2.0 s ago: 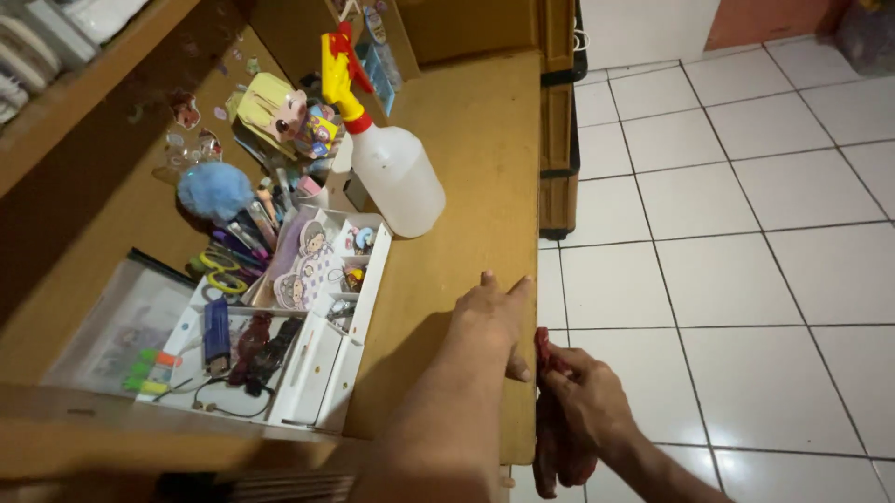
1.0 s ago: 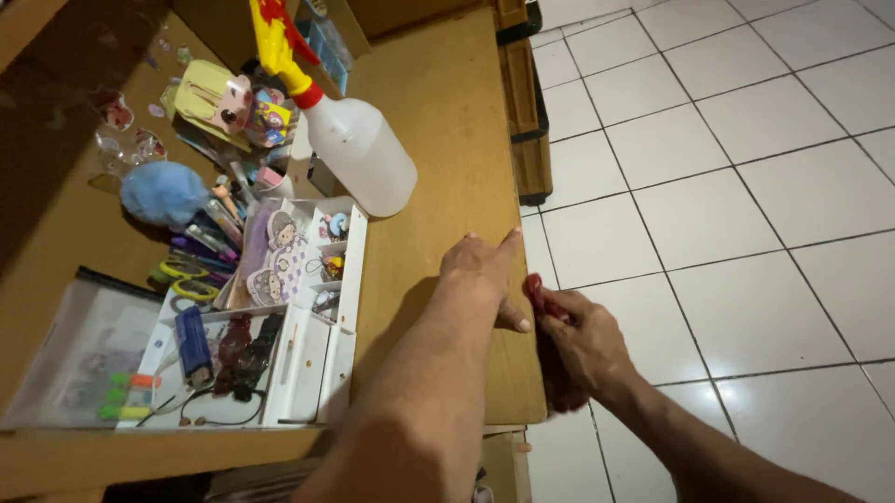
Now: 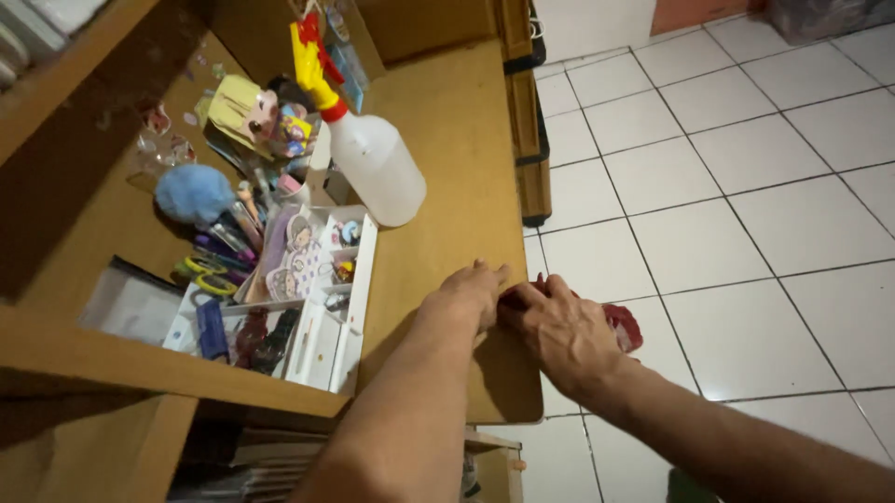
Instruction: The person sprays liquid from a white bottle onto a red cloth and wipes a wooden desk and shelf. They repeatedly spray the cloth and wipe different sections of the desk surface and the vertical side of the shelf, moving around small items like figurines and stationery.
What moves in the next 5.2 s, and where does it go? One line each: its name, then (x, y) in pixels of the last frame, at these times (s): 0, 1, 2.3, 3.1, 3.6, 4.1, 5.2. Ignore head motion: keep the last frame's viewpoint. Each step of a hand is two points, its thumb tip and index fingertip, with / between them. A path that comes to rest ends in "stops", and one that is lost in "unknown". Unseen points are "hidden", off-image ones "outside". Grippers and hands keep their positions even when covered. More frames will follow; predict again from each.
red checked cloth: (608, 324) (574, 331) (599, 353) (576, 383) (589, 342) (585, 315) (563, 292)
left hand: (478, 325)/(507, 268) (469, 337)/(480, 303) (476, 358)/(491, 334) (483, 361)/(486, 324) (474, 356)/(486, 330) (469, 346)/(476, 324) (488, 317)/(462, 293)
right hand: (538, 327)/(515, 305) (518, 365)/(484, 360) (577, 411)/(501, 371) (534, 417)/(528, 404) (567, 416)/(502, 356) (536, 359)/(484, 341) (512, 276)/(483, 268)

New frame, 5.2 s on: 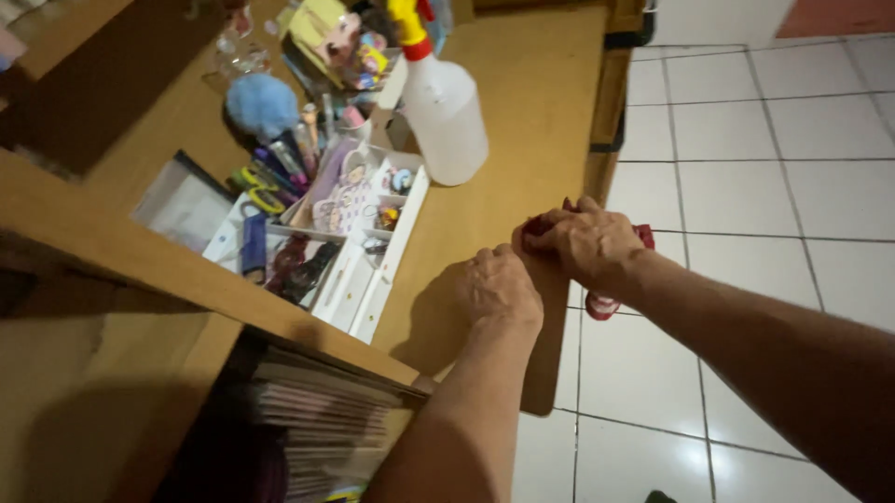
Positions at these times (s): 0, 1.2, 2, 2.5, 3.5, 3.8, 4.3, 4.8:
red checked cloth: (604, 286) (540, 199) (597, 283) (565, 270) (595, 290) (583, 203) (490, 49) (463, 12)
left hand: (520, 290)/(500, 259) (492, 265)/(458, 209) (549, 244)/(546, 190) (543, 229)/(525, 184) (530, 248)/(527, 245) (521, 142)/(489, 128) (417, 7)/outside (412, 8)/(397, 2)
right hand: (556, 256)/(528, 241) (495, 230)/(473, 218) (558, 249)/(553, 209) (554, 235)/(540, 176) (540, 239)/(528, 219) (539, 138)/(533, 136) outside outside

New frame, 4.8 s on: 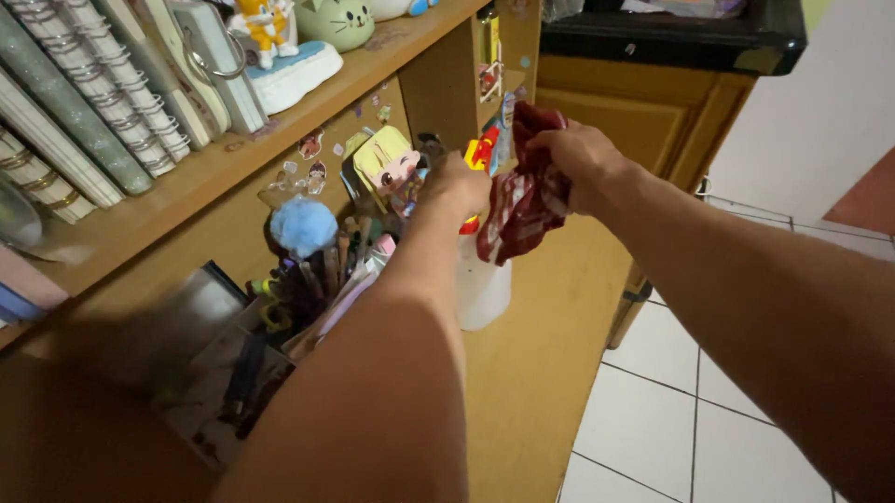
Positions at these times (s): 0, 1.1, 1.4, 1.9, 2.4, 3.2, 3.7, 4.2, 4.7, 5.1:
red checked cloth: (524, 196) (509, 203) (537, 231) (576, 384) (554, 422) (589, 428) outside outside outside outside
white spray bottle with yellow and red nozzle: (481, 263) (482, 272) (504, 283) stops
left hand: (476, 178)/(464, 164) (479, 182)/(466, 160) (491, 174)/(440, 130) (504, 372)/(485, 343) (520, 413)/(497, 368) (522, 396)/(488, 347) (518, 415)/(509, 384) (531, 472)/(536, 440) (520, 458)/(514, 439) (500, 454)/(489, 437)
right hand: (528, 144)/(522, 122) (511, 148)/(499, 125) (553, 163)/(532, 157) (549, 316)/(548, 318) (526, 400)/(523, 381) (512, 373)/(502, 363) (551, 447)/(529, 415) (567, 501)/(539, 462) outside/(535, 470) outside/(520, 491)

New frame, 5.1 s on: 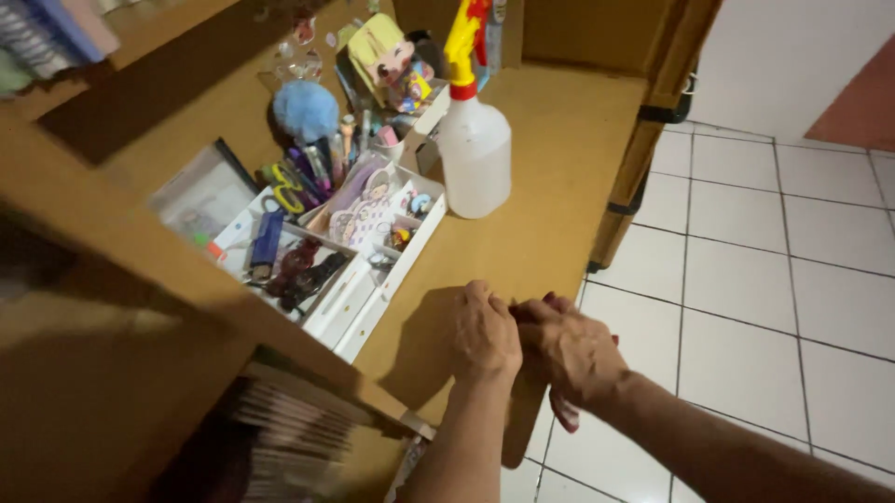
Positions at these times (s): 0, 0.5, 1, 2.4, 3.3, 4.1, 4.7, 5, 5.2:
red checked cloth: (564, 395) (580, 359) (570, 364) (584, 275) (618, 267) (622, 241) (636, 232) (643, 211) (637, 231)
left hand: (495, 295)/(485, 287) (484, 302)/(476, 307) (526, 285)/(518, 278) (583, 287)/(541, 233) (593, 262)/(556, 212) (601, 250)/(569, 197) (603, 224)/(576, 181) (597, 236)/(589, 207) (592, 237)/(577, 196)
right hand: (537, 372)/(513, 327) (497, 380)/(481, 327) (566, 373)/(527, 291) (564, 277)/(554, 252) (605, 233)/(593, 212) (615, 247)/(590, 197) (608, 205)/(593, 185) (617, 180)/(602, 170) (609, 189)/(592, 184)

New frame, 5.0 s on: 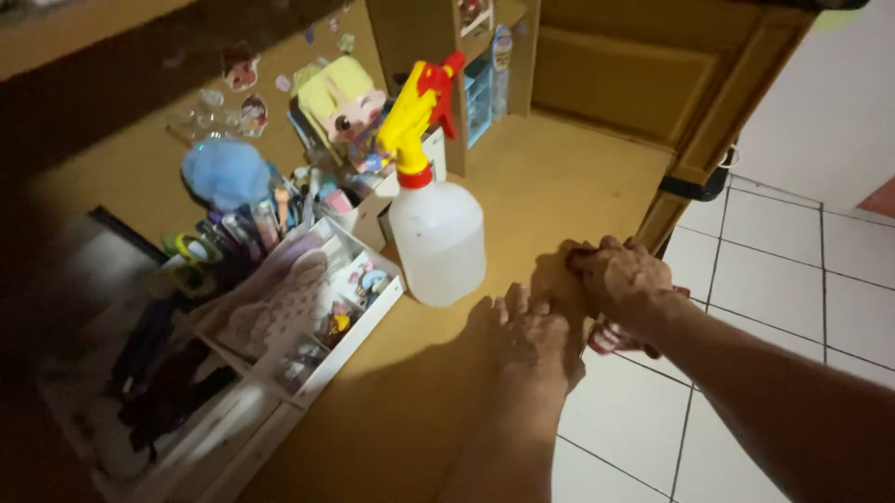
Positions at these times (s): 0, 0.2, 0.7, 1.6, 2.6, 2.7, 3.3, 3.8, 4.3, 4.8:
red checked cloth: (617, 331) (608, 355) (605, 312) (607, 342) (632, 349) (627, 368) (621, 365) (596, 372) (586, 361) (559, 433)
left hand: (558, 361)/(552, 319) (550, 364)/(538, 303) (557, 359)/(541, 322) (558, 359)/(544, 288) (568, 366)/(547, 289) (570, 367)/(547, 288) (564, 374)/(545, 314) (548, 376)/(530, 318) (529, 365)/(526, 342) (498, 383)/(487, 349)
right hand: (587, 290)/(572, 270) (577, 299)/(560, 285) (569, 273)/(558, 253) (584, 275)/(579, 265) (598, 340)/(593, 277) (596, 323)/(589, 284) (590, 318)/(578, 289) (575, 349)/(547, 303) (546, 352)/(529, 306) (510, 371)/(496, 355)

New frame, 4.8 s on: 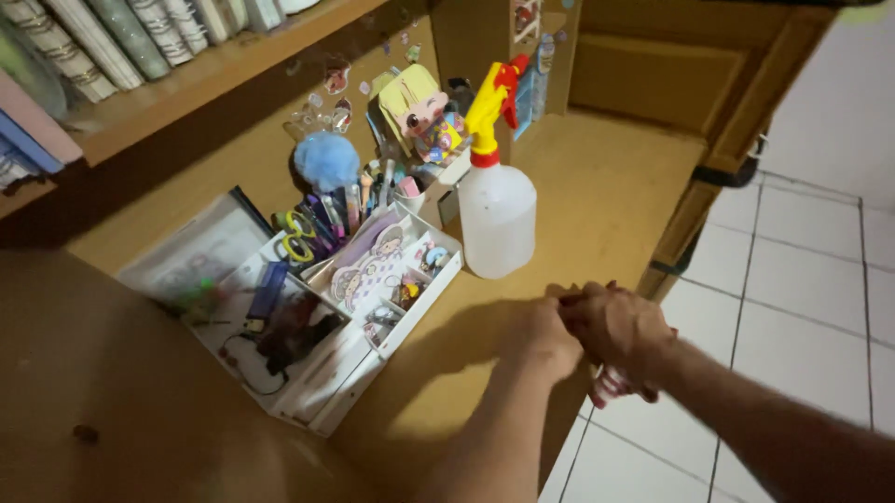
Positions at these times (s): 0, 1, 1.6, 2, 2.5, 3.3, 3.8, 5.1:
red checked cloth: (618, 377) (553, 148) (590, 133) (600, 137) (617, 118) (547, 476) (419, 400) hidden
white spray bottle with yellow and red nozzle: (496, 208) (519, 208) (551, 199) (557, 205) (567, 202) stops
left hand: (564, 332)/(553, 306) (538, 87)/(528, 84) (597, 86)/(592, 68) (606, 91)/(593, 71) (580, 79)/(559, 47) (499, 365)/(492, 365) (385, 269)/(445, 269) unknown
right hand: (574, 323)/(560, 312) (577, 65)/(558, 48) (628, 55)/(611, 36) (639, 52)/(621, 42) (643, 64)/(627, 57) (506, 393)/(504, 381) (422, 290)/(390, 264) unknown

